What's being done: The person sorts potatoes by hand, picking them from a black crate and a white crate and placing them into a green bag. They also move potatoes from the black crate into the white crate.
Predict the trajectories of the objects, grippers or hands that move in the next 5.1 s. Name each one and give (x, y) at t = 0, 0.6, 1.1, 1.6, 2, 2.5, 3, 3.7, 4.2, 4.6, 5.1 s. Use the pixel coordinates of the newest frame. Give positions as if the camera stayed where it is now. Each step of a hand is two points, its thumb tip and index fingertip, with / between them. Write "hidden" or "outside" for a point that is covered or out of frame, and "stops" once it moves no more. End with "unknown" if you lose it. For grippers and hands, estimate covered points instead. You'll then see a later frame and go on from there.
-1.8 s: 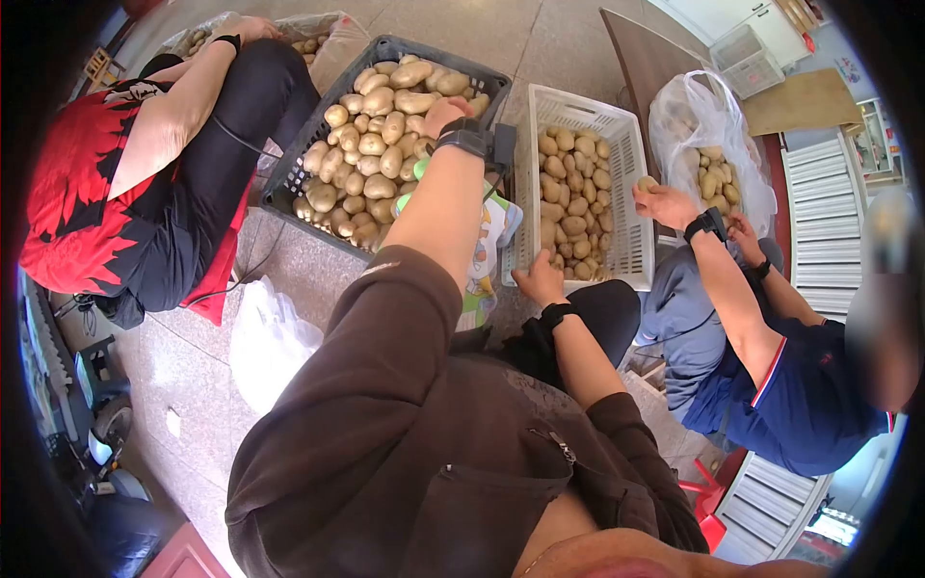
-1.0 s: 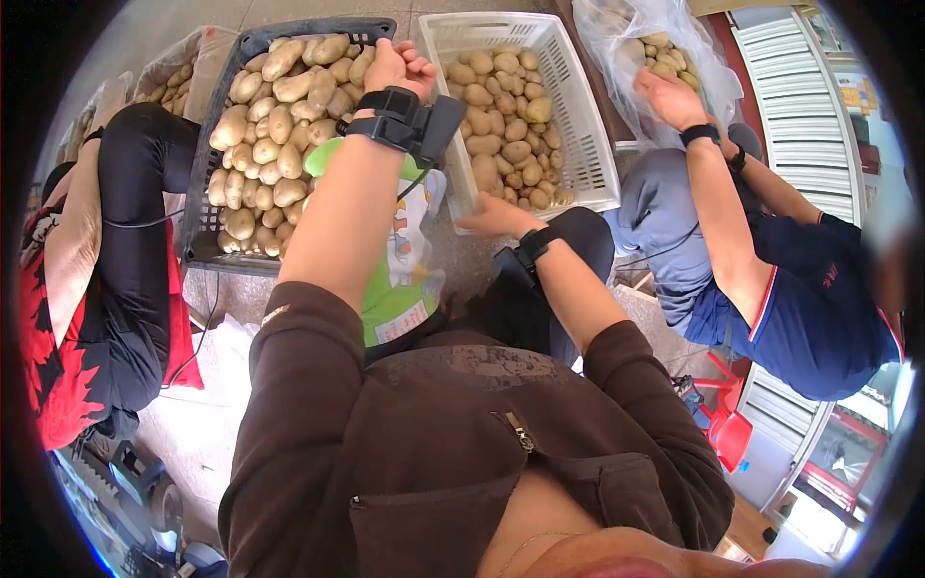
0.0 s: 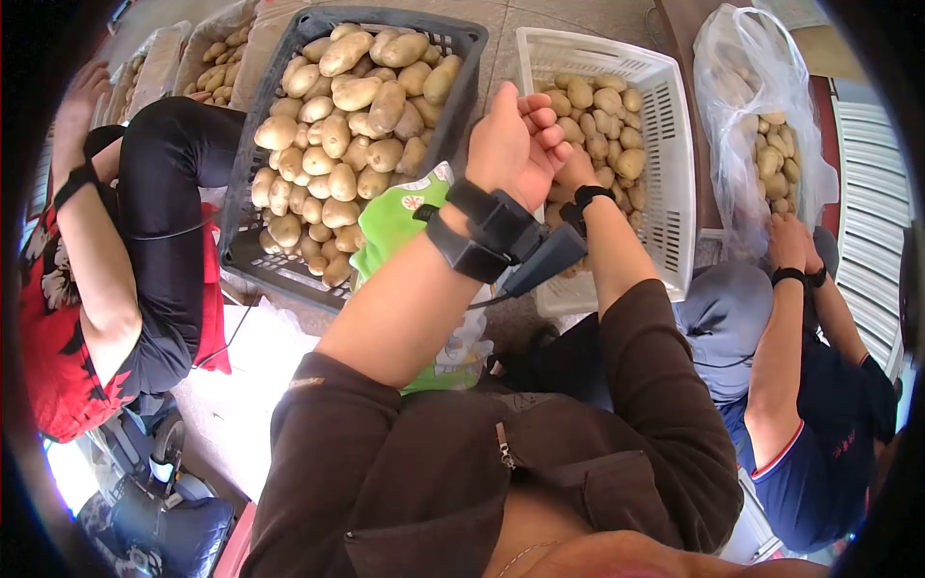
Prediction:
large oval potato: hidden hidden (614, 141) (374, 119) (371, 127) hidden hidden hidden hidden hidden hidden
small round potato: hidden hidden hidden (643, 338) (641, 315) (421, 159) hidden hidden hidden hidden hidden
plump yellow potato: hidden hidden hidden hidden hidden hidden hidden (656, 204) (653, 183) (629, 164) (608, 157)
left hand: (508, 88)/(544, 102) (521, 88)/(552, 102) (568, 99)/(572, 114) (383, 81)/(389, 80) (448, 81)/(455, 85) (394, 144)/(416, 134) (446, 106)/(458, 108) (527, 147)/(527, 142) (542, 154)/(539, 154) (548, 151)/(548, 154) (547, 148)/(548, 152)
right hand: (554, 161)/(557, 148) (555, 147)/(571, 134) (613, 181)/(639, 129) (662, 315)/(649, 312) (663, 317)/(655, 297) (604, 344)/(610, 305) (574, 327)/(576, 304) (622, 243)/(622, 232) (642, 194)/(658, 184) (626, 168)/(646, 157) (577, 182)/(584, 175)

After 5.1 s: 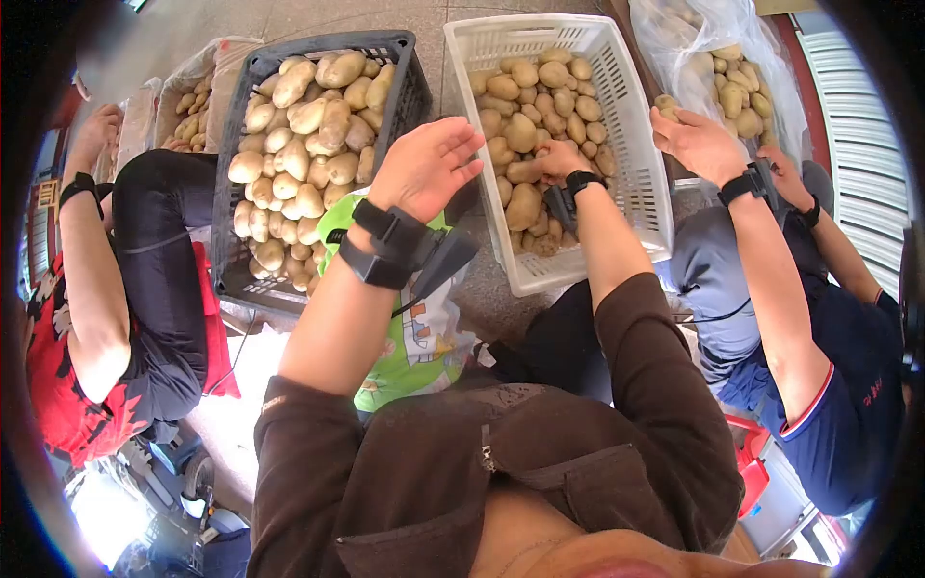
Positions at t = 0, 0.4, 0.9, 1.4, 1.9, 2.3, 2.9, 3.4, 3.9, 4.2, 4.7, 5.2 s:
plump yellow potato: (545, 121) (473, 111) (305, 137) (298, 168) hidden hidden hidden hidden hidden hidden hidden hidden
oblong tan potato: hidden hidden hidden hidden hidden hidden hidden hidden hidden hidden (516, 237) (536, 185)
left hand: (458, 120)/(463, 125) (432, 105)/(438, 112) (335, 109)/(331, 114) (323, 131)/(335, 136) (337, 115)/(349, 118) (353, 103)/(365, 111) (406, 104)/(420, 117) (423, 104)/(439, 114) (435, 101)/(443, 115) (434, 107)/(440, 121) (459, 112)/(481, 130) (545, 178)/(535, 175)
right hand: (536, 159)/(544, 151) (495, 131)/(511, 96) (488, 284)/(515, 252) (491, 285)/(516, 257) (497, 286)/(519, 256) (487, 292)/(519, 251) (552, 186)/(561, 176) (570, 135)/(565, 100) (550, 135)/(554, 110) (539, 160)/(541, 145) (506, 193)/(475, 169) (519, 198)/(546, 157)

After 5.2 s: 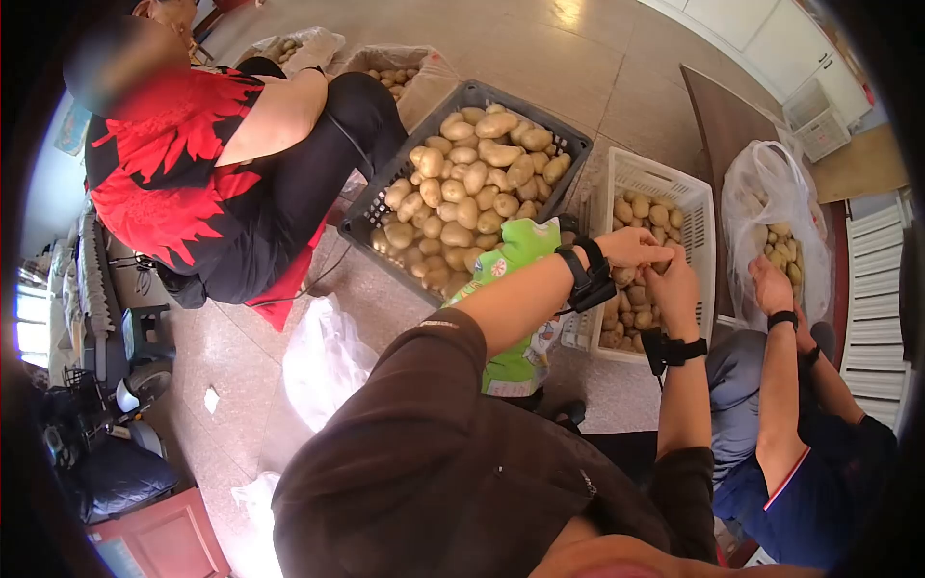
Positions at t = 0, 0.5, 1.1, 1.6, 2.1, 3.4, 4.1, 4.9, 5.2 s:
oblong tan potato: (658, 260) (630, 198) (547, 167) (506, 154) hidden hidden hidden hidden hidden
oblong brown potato: hidden hidden hidden hidden hidden hidden (644, 276) (639, 255) (591, 186)
round pale potato: hidden hidden hidden hidden hidden hidden (650, 256) (659, 230) (559, 163)
left hand: (669, 252)/(655, 257) (615, 183)/(620, 200) (520, 150)/(533, 151) (544, 144)/(529, 141) (584, 167)/(590, 171) (620, 179)/(626, 187) (629, 190)/(631, 196) (674, 214)/(673, 233) (570, 143)/(572, 157)
right hand: (647, 264)/(667, 247) (645, 288)/(664, 273) (613, 328)/(626, 325) (613, 330)/(624, 331) (613, 329)/(622, 329) (632, 286)/(647, 287) (650, 257)/(647, 253) (672, 241)/(675, 220) (616, 309)/(627, 299)

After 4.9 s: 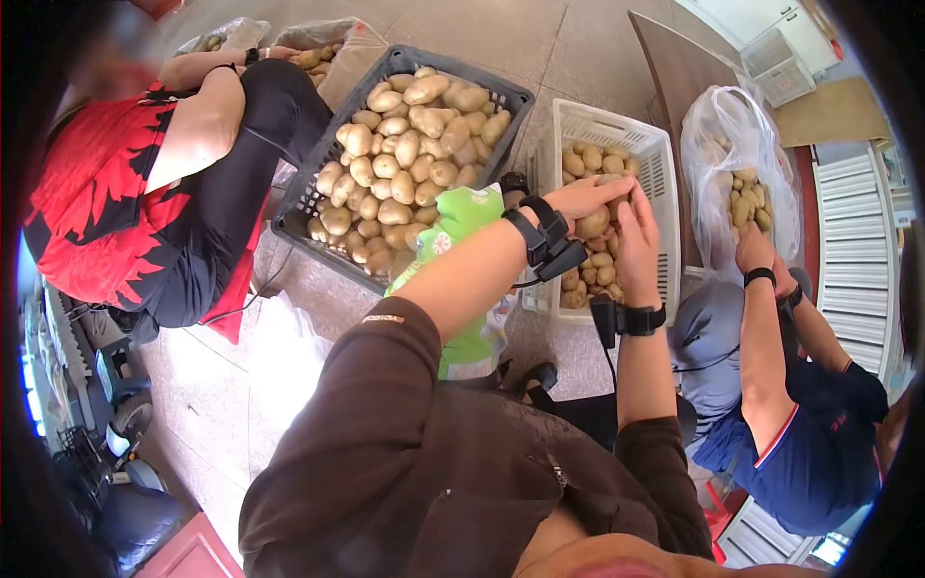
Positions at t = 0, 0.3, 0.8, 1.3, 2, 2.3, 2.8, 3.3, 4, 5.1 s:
oblong brown potato: (593, 220) (533, 146) (476, 125) (431, 125) hidden hidden hidden hidden hidden hidden
round pale potato: (613, 191) (495, 124) hidden hidden hidden hidden hidden hidden hidden hidden
oval yellow potato: hidden hidden hidden hidden hidden hidden hidden (631, 198) (596, 212) (597, 144)
left hand: (629, 173)/(629, 192) (505, 102)/(509, 115) (439, 108)/(455, 113) (446, 112)/(450, 110) (513, 105)/(522, 112) (533, 112)/(548, 121) (550, 118)/(562, 129) (560, 122)/(572, 133) (580, 135)/(580, 141) (581, 128)/(592, 144)
right hand: (629, 204)/(632, 178) (574, 273)/(585, 261) (565, 285)/(571, 288) (566, 284)/(571, 292) (568, 285)/(572, 293) (566, 285)/(570, 291) (603, 239)/(604, 237) (612, 215)/(627, 207) (595, 212)/(594, 219) (597, 251)/(610, 234)

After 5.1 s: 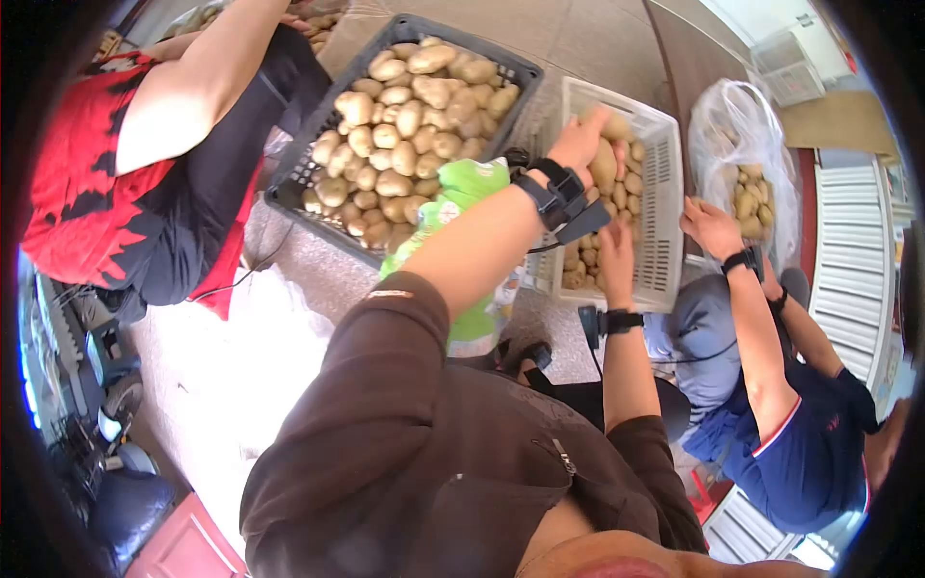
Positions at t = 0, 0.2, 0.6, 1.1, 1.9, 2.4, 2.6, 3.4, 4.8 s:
oval yellow potato: (613, 126) (481, 94) (432, 93) hidden hidden hidden hidden hidden hidden
large tan potato: (603, 165) (527, 109) (476, 90) hidden hidden hidden hidden hidden hidden
left hand: (598, 107)/(608, 125) (484, 74)/(506, 81) (431, 87)/(457, 84) (462, 86)/(472, 81) (522, 100)/(518, 84) (517, 77)/(514, 75) unknown
right hand: (604, 233)/(617, 217) (570, 261)/(584, 255) (568, 266)/(581, 266) stops

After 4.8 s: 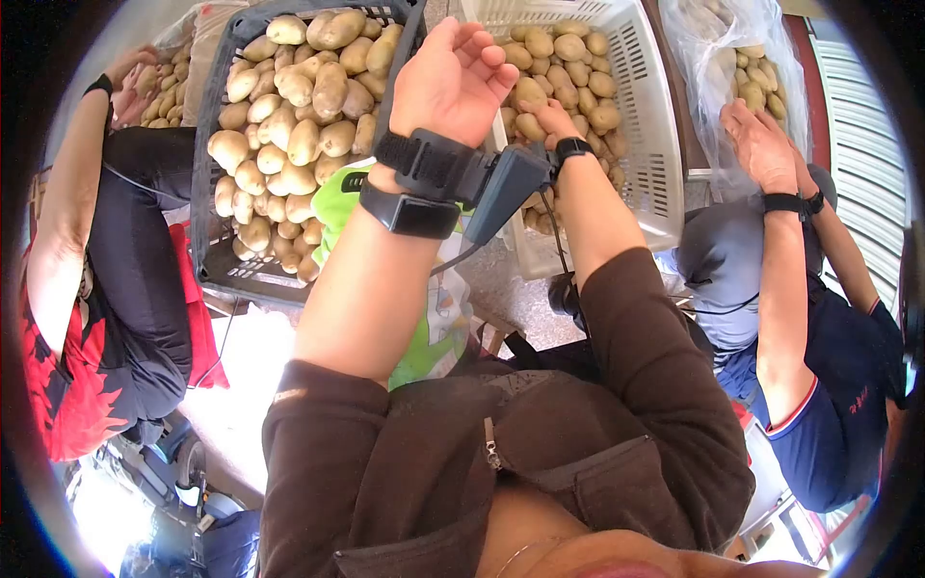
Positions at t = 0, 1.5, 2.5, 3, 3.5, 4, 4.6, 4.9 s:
smooth yellow potato: (529, 95) (354, 33) (279, 45) stops
long golden potato: hidden (442, 41) (333, 30) stops
left hand: (453, 23)/(474, 32) (344, 24)/(381, 19) (310, 44)/(314, 37) (337, 30)/(341, 37) (403, 16)/(416, 22) (440, 7)/(459, 16) (451, 6)/(473, 14) (454, 5)/(477, 15)
right hand: (519, 101)/(530, 98) (498, 232)/(521, 223) (499, 233)/(525, 228) (504, 239)/(527, 234) (506, 235)/(528, 231) (573, 133)/(591, 126) (595, 112)/(621, 113) (590, 117)/(616, 109)

